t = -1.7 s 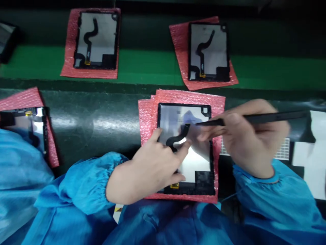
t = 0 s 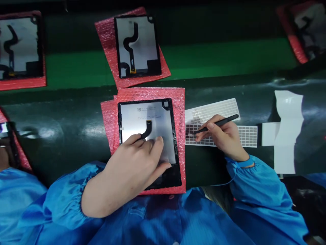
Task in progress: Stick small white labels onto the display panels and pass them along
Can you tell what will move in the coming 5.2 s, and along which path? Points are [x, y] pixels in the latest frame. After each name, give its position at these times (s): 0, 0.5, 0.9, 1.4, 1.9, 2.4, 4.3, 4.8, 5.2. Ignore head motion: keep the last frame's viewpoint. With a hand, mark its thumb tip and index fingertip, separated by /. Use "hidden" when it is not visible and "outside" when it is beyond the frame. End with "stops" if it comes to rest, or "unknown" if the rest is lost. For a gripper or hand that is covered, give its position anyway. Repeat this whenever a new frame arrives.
black tweezers: [216, 125] [198, 112] [197, 113] [197, 112] [198, 112] [219, 98] [215, 101] [214, 105] [217, 102]
display panel on pink bubble wrap: [138, 46] [138, 46] [138, 46] [138, 46] [138, 46] [138, 46] hidden [57, 43] outside
left hand: [168, 161]/[159, 144] [175, 163]/[174, 137] [175, 164]/[173, 135] [177, 164]/[174, 131] [177, 164]/[174, 132] [151, 144]/[136, 131] unknown
right hand: [205, 124]/[206, 127] [184, 113]/[187, 117] [183, 115]/[186, 119] [182, 116]/[186, 119] [183, 116]/[186, 118] [208, 92]/[208, 97] [204, 99]/[205, 99] [202, 103]/[204, 102] [206, 97]/[206, 99]

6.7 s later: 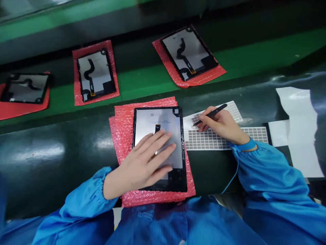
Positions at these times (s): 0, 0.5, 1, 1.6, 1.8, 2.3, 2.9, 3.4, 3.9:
black tweezers: [210, 115] [233, 103] [182, 113] [195, 113] [199, 113] [210, 108] [279, 126] [254, 132] [251, 132]
display panel on pink bubble wrap: [159, 148] [175, 145] [204, 141] stops
left hand: [167, 166]/[173, 147] [190, 166]/[186, 143] [187, 156]/[188, 142] [201, 156]/[194, 139] [208, 163]/[198, 140] [219, 175]/[200, 144] [233, 163]/[221, 148] [231, 167]/[229, 147] [230, 167]/[228, 146]
right hand: [198, 117]/[202, 119] [216, 102]/[219, 107] [168, 113]/[174, 117] [181, 114]/[185, 118] [184, 114]/[188, 118] [198, 106]/[201, 112] [262, 123]/[262, 127] [239, 133]/[239, 133] [238, 132]/[238, 133]

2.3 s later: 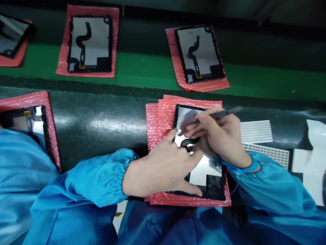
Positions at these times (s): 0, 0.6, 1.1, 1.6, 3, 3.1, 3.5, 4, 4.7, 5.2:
black tweezers: [211, 117] [272, 154] [245, 154] [243, 153] [253, 137] [253, 137] [252, 136] [256, 136] [263, 135] [261, 135]
display panel on pink bubble wrap: [199, 151] [199, 151] [199, 151] [199, 151] [199, 151] [199, 151] [199, 151] [199, 151] [194, 154] [202, 159]
left hand: [201, 193]/[189, 154] [220, 183]/[211, 164] [216, 187]/[219, 164] [215, 186]/[218, 163] [223, 173]/[225, 151] [223, 173]/[225, 150] [223, 173]/[225, 148] [222, 172]/[224, 146] [170, 143]/[160, 141] [169, 134]/[164, 139]
right hand: [199, 111]/[200, 119] [257, 147]/[254, 151] [231, 151]/[230, 152] [230, 151]/[229, 151] [243, 133]/[237, 137] [242, 133]/[237, 138] [242, 133]/[236, 137] [248, 133]/[241, 136] [251, 131]/[249, 134] [251, 132]/[247, 132]

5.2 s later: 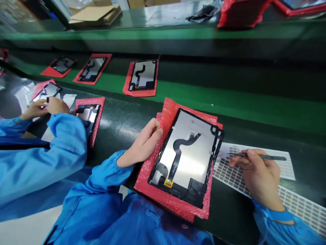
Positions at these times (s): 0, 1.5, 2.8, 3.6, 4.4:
black tweezers: [257, 157] [255, 153] [259, 163] [243, 175] [267, 160]
display panel on pink bubble wrap: [186, 157] [137, 79] stops
display panel on pink bubble wrap: [144, 75] [135, 71] [173, 149] [174, 151] [183, 151]
left hand: [164, 131]/[160, 134] [117, 56]/[119, 59] [160, 152]/[164, 137] [172, 122]/[174, 114] [209, 171]/[206, 163]
right hand: [244, 150]/[245, 152] [238, 148]/[238, 149] [246, 156]/[242, 159] [228, 168]/[228, 172] [255, 155]/[251, 161]

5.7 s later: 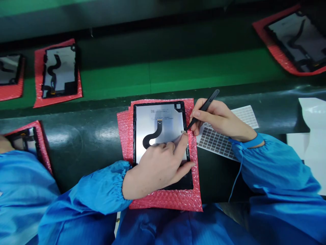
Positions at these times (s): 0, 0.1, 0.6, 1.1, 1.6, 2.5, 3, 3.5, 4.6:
black tweezers: [203, 110] [204, 110] [203, 110] [253, 101] [230, 112] [233, 109] [195, 113] [194, 127] [145, 111]
left hand: [193, 163]/[185, 134] [192, 161]/[185, 134] [192, 160]/[186, 134] [189, 158]/[184, 132] [188, 157]/[183, 133] [186, 160]/[183, 133] [166, 154]/[172, 138] [158, 144]/[162, 145] [156, 160]/[159, 143]
right hand: [191, 113]/[194, 117] [191, 113]/[195, 117] [191, 115]/[195, 117] [243, 98]/[238, 105] [217, 112]/[220, 114] [225, 106]/[225, 111] [187, 109]/[189, 116] [187, 121]/[184, 124] [130, 109]/[142, 112]

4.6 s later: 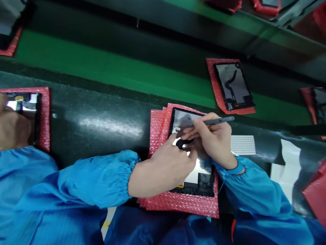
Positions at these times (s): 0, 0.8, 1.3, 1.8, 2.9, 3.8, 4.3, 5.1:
black tweezers: [206, 123] [198, 123] [197, 122] [197, 123] [272, 151] [272, 156] [243, 180] [249, 175]
display panel on pink bubble wrap: [192, 152] [192, 152] [192, 152] [192, 152] [205, 165] [154, 60] [192, 90] [192, 90]
display panel on pink bubble wrap: [234, 85] [234, 85] [234, 85] [234, 85] [234, 85] [234, 85] [270, 115] outside
left hand: [189, 166]/[190, 151] [185, 166]/[203, 146] [183, 164]/[200, 148] [188, 160]/[186, 139] [170, 144]/[169, 141] [128, 57]/[123, 48] unknown
right hand: [192, 117]/[198, 122] [183, 121]/[187, 124] [183, 121]/[187, 124] [182, 122]/[186, 125] [263, 141]/[261, 144] [264, 146]/[252, 140] [230, 178]/[232, 169] [232, 174]/[234, 165]

